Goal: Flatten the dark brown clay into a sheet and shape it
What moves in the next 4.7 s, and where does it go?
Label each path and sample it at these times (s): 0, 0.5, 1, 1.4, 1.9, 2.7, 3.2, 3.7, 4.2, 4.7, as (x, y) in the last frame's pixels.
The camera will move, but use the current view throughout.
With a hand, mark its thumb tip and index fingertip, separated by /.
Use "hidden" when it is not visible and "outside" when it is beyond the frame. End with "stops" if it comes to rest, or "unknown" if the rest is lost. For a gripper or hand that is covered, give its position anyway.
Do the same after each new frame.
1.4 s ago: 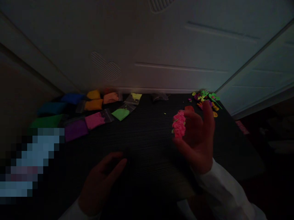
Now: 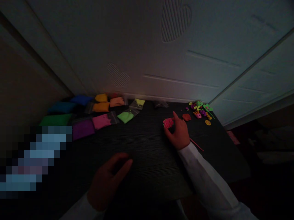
dark brown clay: (130, 156) (120, 147) (139, 153) (141, 149) hidden hidden hidden hidden (136, 154) (136, 154)
left hand: (132, 161)/(130, 158) (121, 153)/(122, 143) (132, 159)/(138, 146) (135, 138)/(139, 131) (142, 131)/(142, 123) (144, 132)/(139, 121) unknown
right hand: (166, 128)/(174, 112) (166, 126)/(169, 118) (142, 158)/(141, 153) (140, 156)/(141, 150) (140, 158)/(141, 149) (146, 159)/(146, 151) (149, 159)/(147, 149) (160, 147)/(156, 143) (164, 140)/(161, 135) (169, 134)/(167, 129)

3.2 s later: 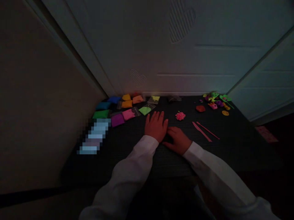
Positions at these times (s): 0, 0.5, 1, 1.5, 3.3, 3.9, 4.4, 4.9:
right hand: (166, 143)/(163, 135) (175, 133)/(171, 129) (177, 126)/(175, 122) (182, 120)/(180, 117) (135, 108)/(144, 119) (192, 67)/(186, 74) (186, 72)/(183, 77) (182, 84)/(185, 81)

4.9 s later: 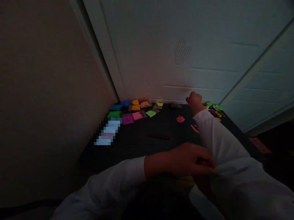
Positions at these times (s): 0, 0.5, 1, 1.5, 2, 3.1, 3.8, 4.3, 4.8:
left hand: (218, 180)/(216, 176) (146, 109)/(145, 114) (140, 111)/(141, 112) (138, 111)/(139, 112) (142, 116)/(143, 116) (159, 121)/(159, 121) (158, 123)/(159, 120) (159, 123)/(158, 117) (159, 123)/(158, 117)
right hand: (182, 94)/(184, 91) (151, 118)/(153, 119) (144, 119)/(147, 119) (143, 120)/(146, 119) (151, 109)/(152, 113) (161, 118)/(161, 119) (162, 122)/(161, 122) stops

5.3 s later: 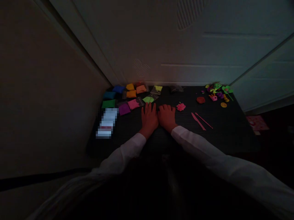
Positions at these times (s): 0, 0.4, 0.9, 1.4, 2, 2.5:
left hand: (156, 112)/(155, 105) (156, 113)/(155, 105) (146, 110)/(148, 104) (143, 108)/(146, 102) (138, 105)/(140, 98) (157, 110)/(158, 105)
right hand: (159, 112)/(159, 111) (158, 112)/(159, 110) (160, 107)/(159, 107) (150, 112)/(151, 112) (149, 111)/(152, 111) (159, 111)/(159, 110)

